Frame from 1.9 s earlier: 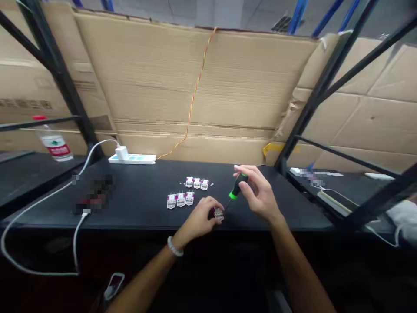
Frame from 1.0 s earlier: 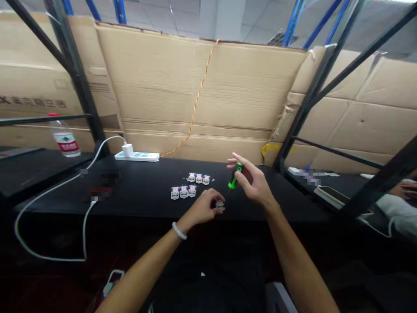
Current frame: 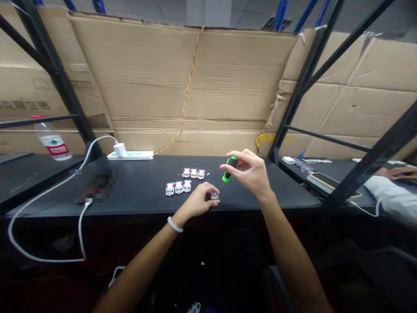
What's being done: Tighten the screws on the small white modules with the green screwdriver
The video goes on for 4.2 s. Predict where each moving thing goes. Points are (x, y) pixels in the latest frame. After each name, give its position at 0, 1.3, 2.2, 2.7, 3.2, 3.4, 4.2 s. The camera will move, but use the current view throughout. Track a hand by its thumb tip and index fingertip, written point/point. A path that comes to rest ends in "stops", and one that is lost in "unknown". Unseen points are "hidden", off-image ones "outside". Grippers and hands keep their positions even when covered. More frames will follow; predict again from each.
green and black screwdriver: (227, 174) (266, 179) (280, 177) (283, 178) (279, 178) stops
small white and purple module: (214, 197) (198, 184) (206, 185) stops
small white and purple module: (201, 174) (201, 174) (209, 193) stops
left hand: (216, 204)/(219, 197) (189, 192)/(197, 182) (212, 196)/(215, 189) (204, 171)/(209, 171) (203, 174)/(208, 175) (201, 175)/(207, 174) (199, 176)/(205, 175)
right hand: (220, 166)/(224, 157) (271, 160)/(271, 169) (290, 156)/(289, 167) (294, 157)/(291, 167) (288, 158)/(288, 167) (286, 157)/(287, 168) (283, 160)/(283, 169)

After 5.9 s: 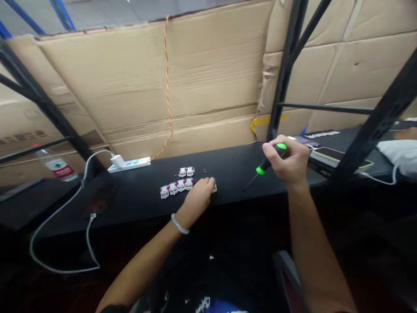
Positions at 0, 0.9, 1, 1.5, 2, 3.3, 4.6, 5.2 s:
green and black screwdriver: (264, 165) (261, 166) (261, 166) (261, 167) (259, 168) (257, 169) (261, 156) (213, 164)
left hand: (202, 191)/(213, 191) (210, 188)/(212, 192) (210, 187)/(212, 192) (211, 191)/(213, 196) (207, 189)/(210, 194) (211, 189)/(213, 192) stops
right hand: (264, 145)/(267, 154) (260, 146)/(265, 154) (260, 146)/(265, 154) (259, 147)/(263, 155) (255, 147)/(262, 156) (254, 148)/(261, 157) (270, 136)/(263, 142) (207, 171)/(207, 170)

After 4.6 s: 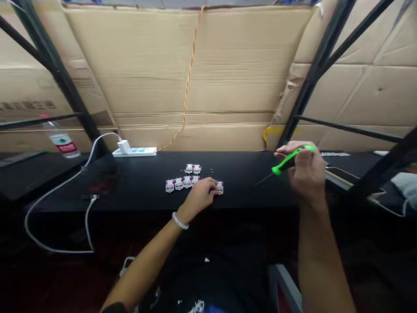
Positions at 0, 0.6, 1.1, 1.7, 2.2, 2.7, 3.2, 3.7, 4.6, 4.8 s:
green and black screwdriver: (281, 166) (221, 166) (221, 170) (237, 189) (236, 187) (236, 182) (231, 180) (229, 181) (237, 185) (234, 184)
left hand: (217, 190)/(220, 195) (216, 191)/(220, 195) (216, 191)/(220, 195) (217, 188)/(220, 192) (217, 182)/(220, 185) (212, 179)/(214, 183) (206, 179)/(208, 181) (204, 180)/(207, 182) (209, 177)/(211, 180) (207, 176)/(210, 180)
right hand: (298, 147)/(285, 152) (213, 171)/(213, 170) (216, 171)/(214, 171) (227, 188)/(222, 188) (224, 185)/(219, 185) (217, 179)/(215, 181) (209, 177)/(209, 180) (208, 178)/(208, 182) (216, 180)/(208, 178) (214, 179)/(207, 177)

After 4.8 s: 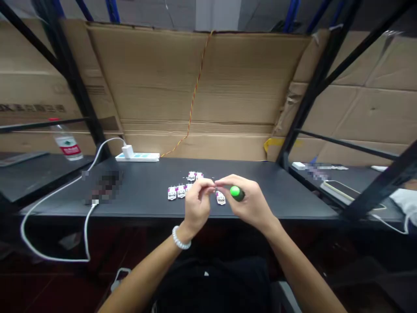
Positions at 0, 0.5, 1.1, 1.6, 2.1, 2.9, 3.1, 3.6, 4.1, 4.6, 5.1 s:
green and black screwdriver: (239, 195) (236, 192) (234, 189) (235, 188) (232, 189) (231, 192) (231, 191) (230, 193) (230, 192) (231, 194) (237, 196)
left hand: (212, 185)/(215, 189) (210, 183)/(213, 186) (213, 181)/(216, 180) (213, 181)/(215, 182) (212, 182)/(215, 183) (211, 184)/(214, 185) (211, 184)/(214, 185) (210, 183)/(214, 186) (211, 182)/(214, 183) (211, 184)/(214, 185) (213, 184)/(216, 185)

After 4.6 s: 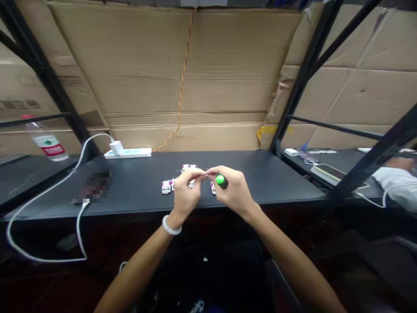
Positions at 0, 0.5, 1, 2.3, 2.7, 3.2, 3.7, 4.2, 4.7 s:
green and black screwdriver: (223, 183) (230, 185) (234, 186) (231, 189) (233, 192) (231, 195) (230, 196) (234, 197) (237, 185)
left hand: (204, 175)/(207, 176) (206, 175)/(209, 176) (207, 176)/(211, 177) (207, 178)/(210, 182) (213, 187)/(217, 190) (210, 190)/(217, 191) (213, 192)/(217, 191) (215, 191)/(219, 191) (218, 190)/(219, 192)
right hand: (213, 179)/(205, 177) (216, 179)/(210, 179) (216, 179)/(210, 178) (216, 183)/(209, 182) (221, 191)/(217, 190) (223, 193)/(217, 191) (223, 194)/(217, 193) (228, 197)/(217, 194) (233, 190)/(224, 180)

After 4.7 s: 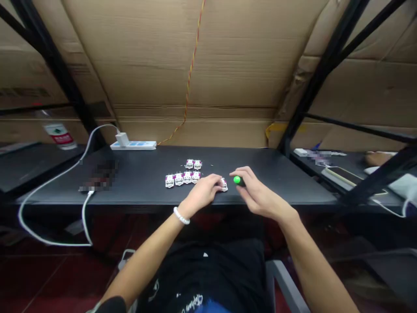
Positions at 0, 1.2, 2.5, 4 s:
green and black screwdriver: (242, 183) (239, 164) (228, 161) (226, 162)
right hand: (238, 187)/(229, 177) (233, 161)/(244, 145) (230, 153)/(225, 137) (227, 151)/(220, 139)

